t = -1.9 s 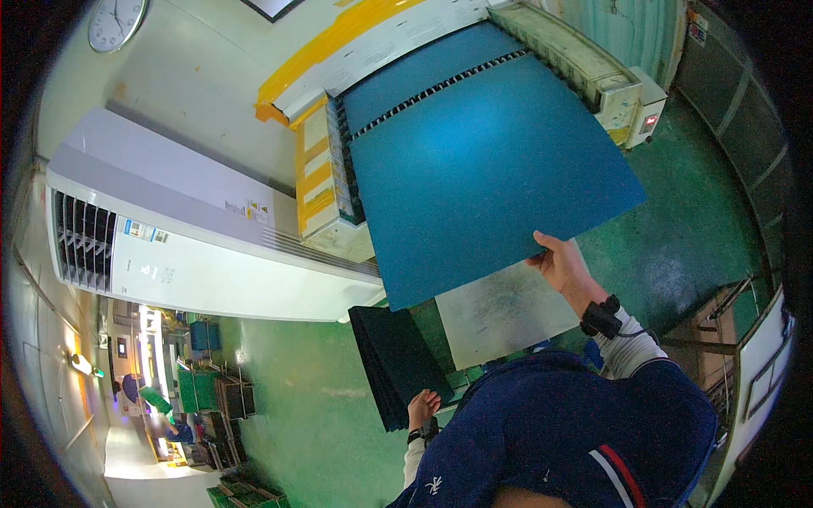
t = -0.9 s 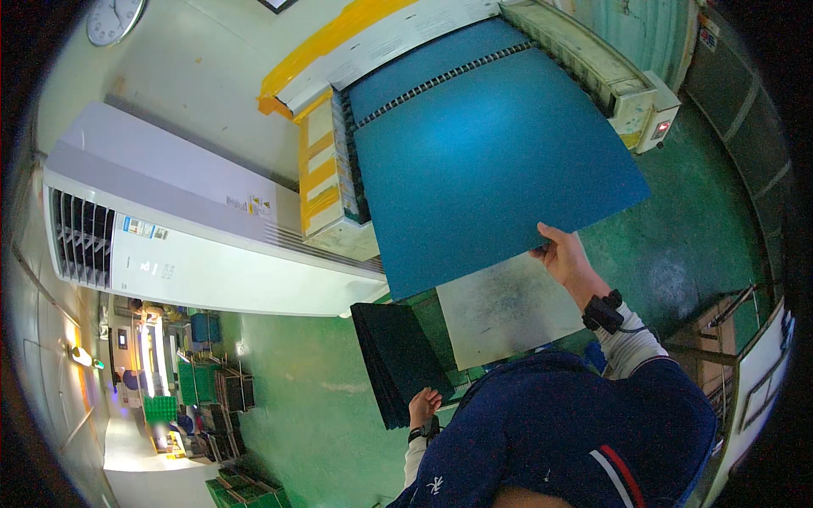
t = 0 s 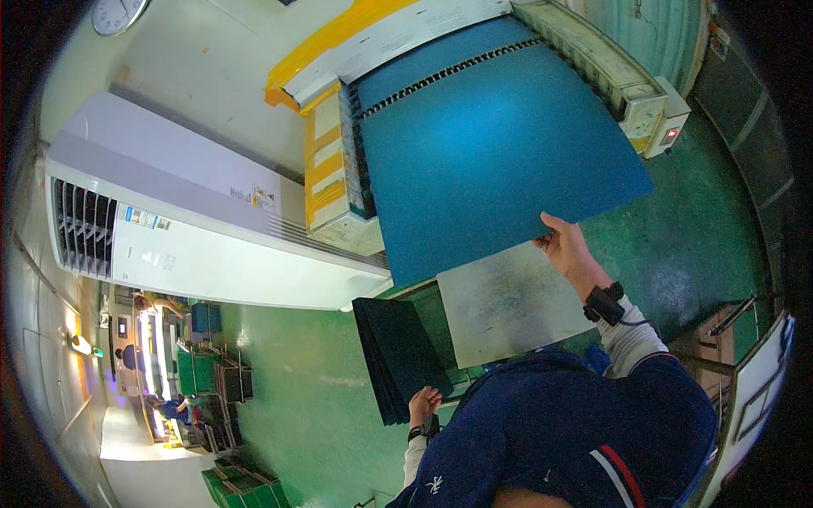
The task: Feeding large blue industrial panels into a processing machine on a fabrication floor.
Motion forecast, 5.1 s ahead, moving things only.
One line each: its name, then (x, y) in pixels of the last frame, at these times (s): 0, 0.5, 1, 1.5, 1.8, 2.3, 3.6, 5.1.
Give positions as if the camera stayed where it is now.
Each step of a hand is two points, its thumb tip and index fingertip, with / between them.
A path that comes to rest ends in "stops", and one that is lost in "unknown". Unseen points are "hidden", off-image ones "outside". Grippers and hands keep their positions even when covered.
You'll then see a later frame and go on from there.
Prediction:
large blue panel: (498, 160) (496, 152) (493, 146) (495, 142) (491, 139) (488, 134) (447, 119) (447, 119)
left hand: (426, 388)/(431, 388) (427, 388)/(433, 388) (427, 391)/(433, 391) (428, 393)/(432, 392) (428, 396)/(432, 395) (428, 401)/(432, 400) (429, 407)/(432, 406) (428, 398)/(431, 397)
right hand: (546, 214)/(543, 218) (540, 210)/(539, 216) (529, 208)/(529, 218) (525, 199)/(523, 208) (523, 195)/(522, 202) (520, 187)/(520, 192) (512, 208)/(505, 215) (527, 329)/(533, 329)

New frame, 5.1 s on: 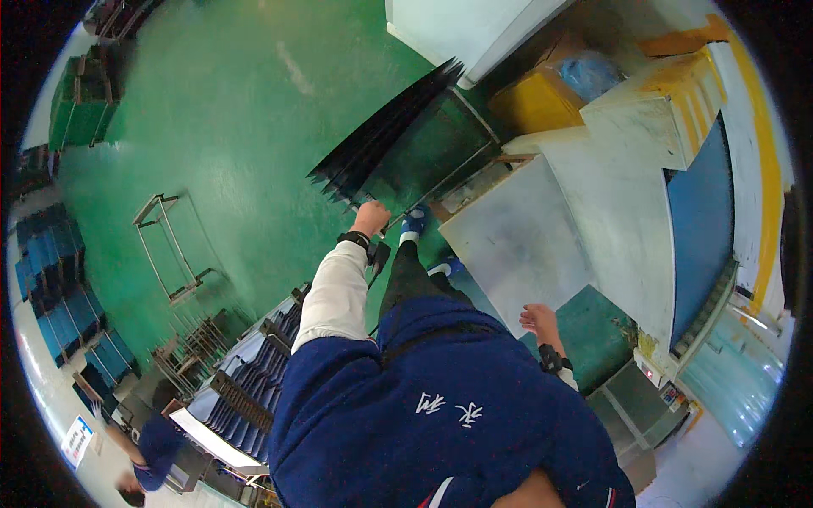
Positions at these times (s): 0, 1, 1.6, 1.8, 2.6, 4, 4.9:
large blue panel: hidden (409, 122) (418, 126) (421, 126) (408, 107) (517, 189) (642, 297)
left hand: (387, 216)/(386, 216) (386, 175)/(375, 167) (393, 166)/(390, 167) (394, 168)/(392, 169) (393, 154)/(391, 154) (365, 364)/(322, 366) (700, 267)/(709, 252)
right hand: (529, 306)/(526, 307) (519, 310)/(515, 312) (515, 309)/(511, 312) (514, 313)/(509, 316) (508, 292)/(504, 294) (509, 226)/(497, 216) (564, 340)/(562, 322)

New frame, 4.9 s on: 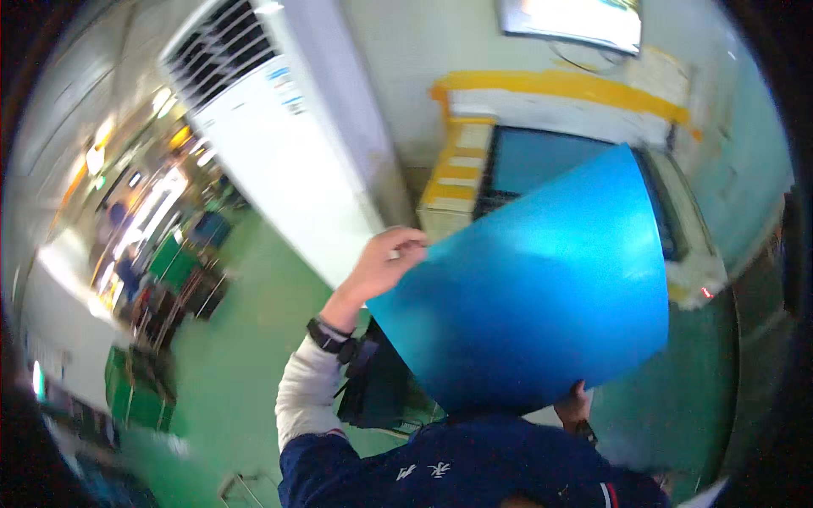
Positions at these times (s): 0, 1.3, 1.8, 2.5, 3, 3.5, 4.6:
large blue panel: (533, 292) (581, 290) (584, 283) (584, 269) (585, 263) (586, 257) (584, 247)
left hand: (422, 252)/(424, 240) (457, 363)/(459, 362) (446, 333)/(450, 338) (406, 398)/(406, 401) (410, 396)/(411, 401) (403, 404)/(405, 408) (402, 405)/(403, 409)
right hand: (581, 380)/(570, 373) (592, 368)/(583, 362) (594, 351)/(583, 344) (597, 332)/(590, 329) (594, 326)/(586, 325) (595, 320)/(589, 319) (593, 306)/(589, 306)

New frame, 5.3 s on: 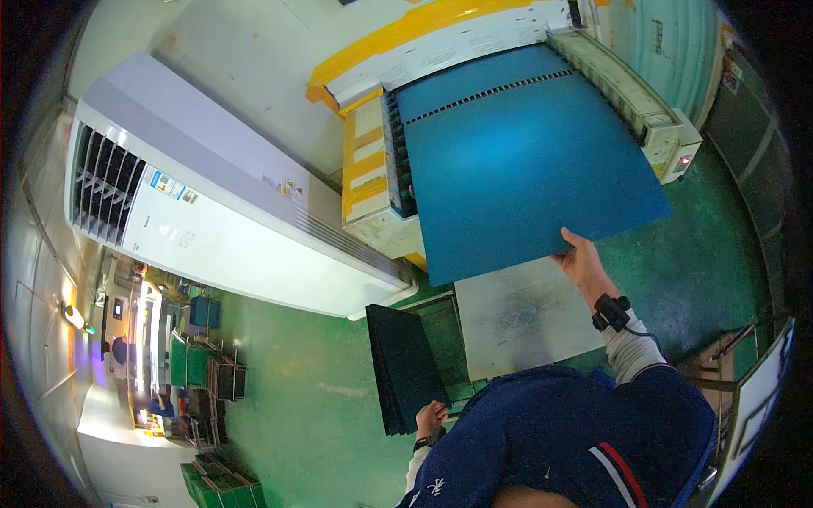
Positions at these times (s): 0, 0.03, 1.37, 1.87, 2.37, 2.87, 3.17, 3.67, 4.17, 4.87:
large blue panel: (530, 171) (529, 170) (523, 160) (520, 155) (520, 151) (517, 148) (515, 144) (512, 140) (489, 128) (489, 128)
right hand: (566, 227)/(561, 230) (566, 227)/(561, 229) (560, 215)/(557, 217) (557, 207)/(554, 210) (554, 200)/(550, 203) (552, 193)/(548, 194) (551, 188)/(549, 192) (548, 183)/(545, 190) (543, 198)/(532, 207) (546, 308)/(546, 307)

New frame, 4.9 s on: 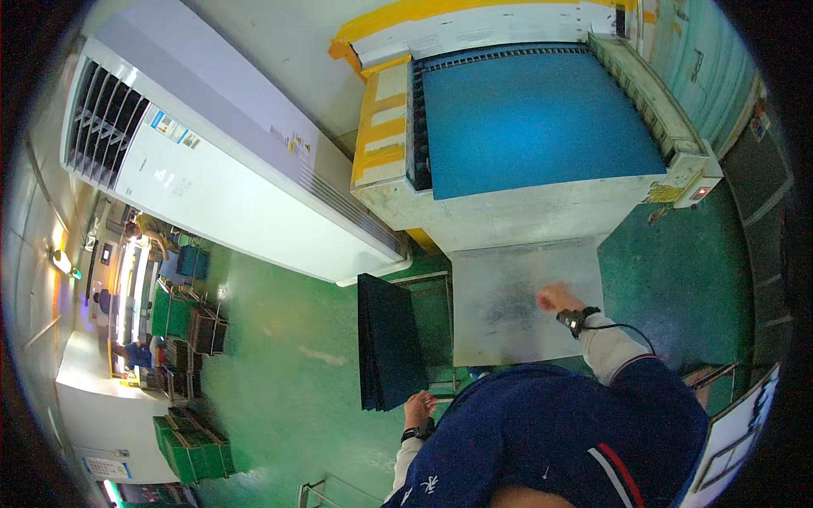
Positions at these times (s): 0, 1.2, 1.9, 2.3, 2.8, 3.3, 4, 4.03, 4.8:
left hand: (425, 392)/(426, 393) (423, 399)/(424, 401) (421, 399)/(422, 402) (422, 398)/(423, 400) (421, 395)/(429, 397) (424, 394)/(430, 395) (414, 395)/(416, 398) (412, 395)/(414, 399) (400, 394)/(400, 394)
right hand: (542, 306)/(543, 304) (553, 335)/(556, 338) (549, 342)/(554, 343) (549, 340)/(552, 344) (556, 330)/(559, 334) (555, 330)/(557, 332) (555, 336)/(558, 334) (555, 336)/(558, 333) (547, 330)/(552, 333)

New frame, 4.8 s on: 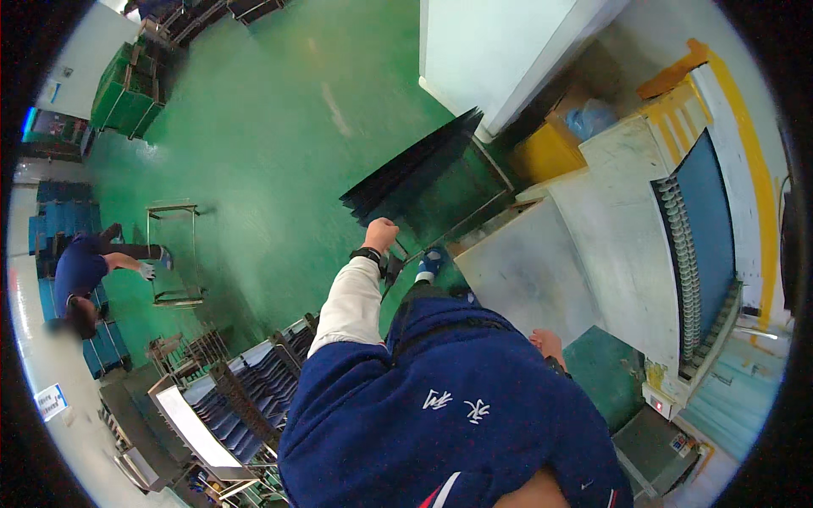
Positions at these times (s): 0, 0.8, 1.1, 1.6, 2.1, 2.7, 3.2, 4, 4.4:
large blue panel: hidden hidden hidden hidden hidden (442, 167) (446, 164) (465, 172) (533, 206)
left hand: (395, 230)/(393, 229) (394, 228)/(382, 212) (394, 228)/(381, 210) (391, 227)/(378, 210) (389, 225)/(378, 209) (415, 205)/(413, 201) (420, 200)/(419, 201) (402, 184)/(390, 181) (384, 252)/(377, 259)
right hand: (536, 329)/(534, 334) (539, 351)/(536, 354) (535, 350)/(534, 354) (535, 332)/(533, 335) (529, 327)/(527, 331) (518, 347)/(515, 352) (519, 345)/(516, 350) (519, 293)/(514, 298) (514, 289)/(509, 275)

